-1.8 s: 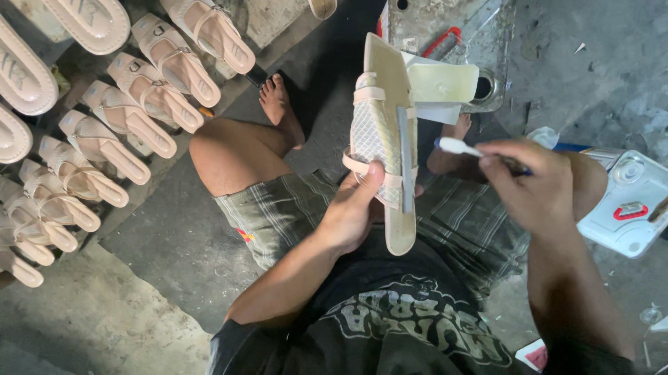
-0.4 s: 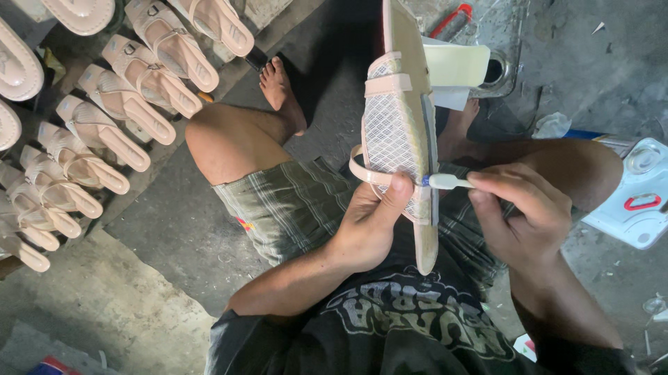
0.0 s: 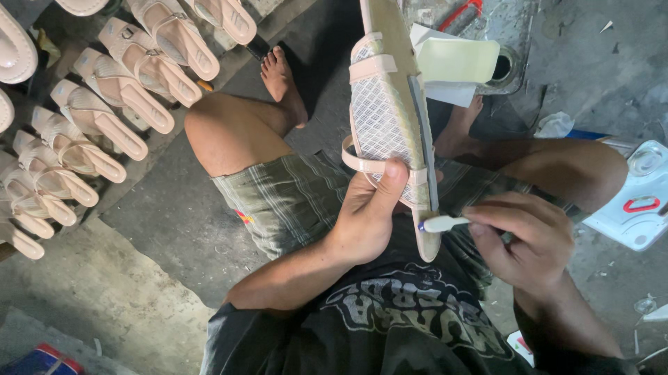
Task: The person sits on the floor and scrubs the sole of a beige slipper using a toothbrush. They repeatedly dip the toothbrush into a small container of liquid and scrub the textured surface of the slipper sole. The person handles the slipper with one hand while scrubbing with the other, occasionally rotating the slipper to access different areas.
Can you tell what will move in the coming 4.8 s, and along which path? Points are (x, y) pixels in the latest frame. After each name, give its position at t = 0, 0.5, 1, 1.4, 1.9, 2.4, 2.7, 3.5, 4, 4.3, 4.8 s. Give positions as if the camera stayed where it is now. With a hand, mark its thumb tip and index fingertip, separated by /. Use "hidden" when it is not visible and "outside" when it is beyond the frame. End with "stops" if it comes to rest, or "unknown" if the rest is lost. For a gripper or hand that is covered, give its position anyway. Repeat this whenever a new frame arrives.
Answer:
beige slipper with mesh strap: (397, 127) (385, 121) (436, 142) (387, 133) (392, 138) (408, 143) (407, 143) (451, 203) (443, 216) (442, 216) (402, 187)
white and blue toothbrush: (472, 220) (483, 231) (522, 197) (495, 95) (504, 126) (461, 196) (462, 212) (489, 176) (498, 184) (505, 191) (495, 72)
left hand: (393, 168)/(427, 169) (366, 139)/(409, 131) (426, 197)/(417, 147) (403, 164)/(370, 114) (401, 168)/(382, 151) (416, 196)/(411, 197) (414, 190)/(411, 182) (445, 240)/(429, 141) (444, 251)/(424, 135) (433, 245)/(417, 137) (372, 158)/(384, 129)
right hand: (471, 215)/(474, 207) (460, 237)/(473, 216) (474, 165)/(496, 170) (487, 93)/(488, 77) (502, 125)/(501, 113) (458, 199)/(455, 189) (452, 217)/(454, 205) (482, 178)/(489, 165) (490, 178)/(504, 173) (505, 194)/(512, 184) (480, 70)/(477, 61)

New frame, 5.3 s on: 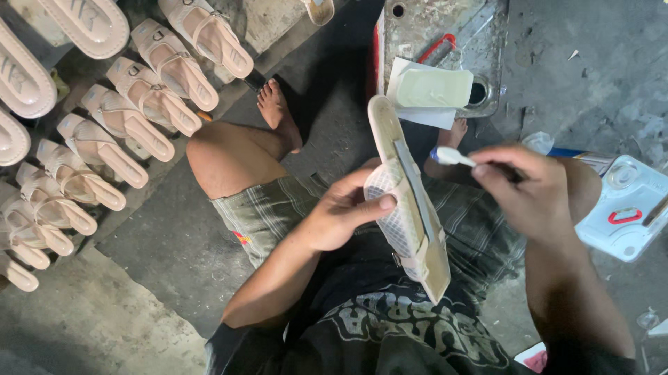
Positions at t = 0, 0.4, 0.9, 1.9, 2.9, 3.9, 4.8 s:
beige slipper with mesh strap: (407, 200) (421, 221) (422, 230) (394, 195) (394, 187) (401, 202) (368, 186)
white and blue toothbrush: (482, 167) (462, 187) (468, 197) (473, 176) (455, 239) (458, 244) (426, 165)
left hand: (389, 205)/(401, 184) (409, 227)/(422, 202) (410, 234)/(425, 207) (373, 187)/(384, 173) (374, 179)/(387, 166) (386, 197)/(397, 187) (372, 237)/(343, 183)
right hand: (473, 167)/(471, 154) (455, 190)/(461, 179) (465, 198)/(464, 188) (466, 178)/(464, 164) (453, 241)/(458, 230) (459, 243)/(459, 234) (426, 168)/(412, 147)

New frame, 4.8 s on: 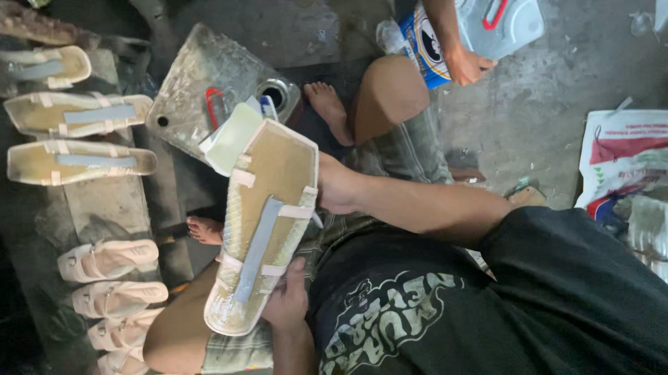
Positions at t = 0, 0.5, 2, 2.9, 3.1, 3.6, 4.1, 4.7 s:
beige slipper with mesh strap: (261, 227) (249, 187) (110, 192) (122, 232) (183, 210) (259, 237) (262, 248) (251, 239)
white and blue toothbrush: (292, 161) (250, 107) (304, 96) (287, 101) (273, 174) (339, 189) (290, 103) (329, 201)
left hand: (298, 258)/(243, 242) (293, 241)/(202, 223) (146, 171)/(106, 222) (146, 250)/(145, 249) (252, 229)/(241, 226) (196, 285)/(197, 214) (285, 254)/(221, 242) (306, 244)/(260, 263)
right hand: (289, 168)/(272, 159) (257, 167)/(264, 151) (294, 110)/(298, 115) (271, 117)/(284, 116) (272, 203)/(279, 193) (341, 216)/(343, 202) (298, 114)/(286, 106) (332, 199)/(319, 196)

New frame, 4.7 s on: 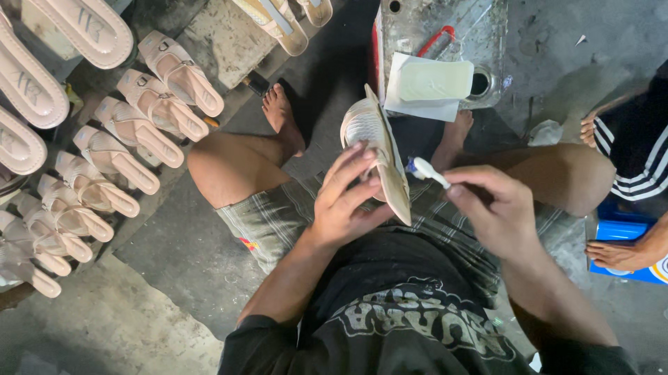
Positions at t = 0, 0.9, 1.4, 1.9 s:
beige slipper with mesh strap: (378, 153) (397, 174) (416, 198) (413, 203)
white and blue toothbrush: (451, 187) (452, 201) (457, 198) (467, 205)
left hand: (401, 201)/(380, 178) (418, 222)/(397, 186) (425, 244)/(404, 177) (420, 252)/(399, 162)
right hand: (454, 188)/(449, 176) (446, 204)/(446, 195) (449, 200)/(452, 192) (459, 205)/(463, 199)

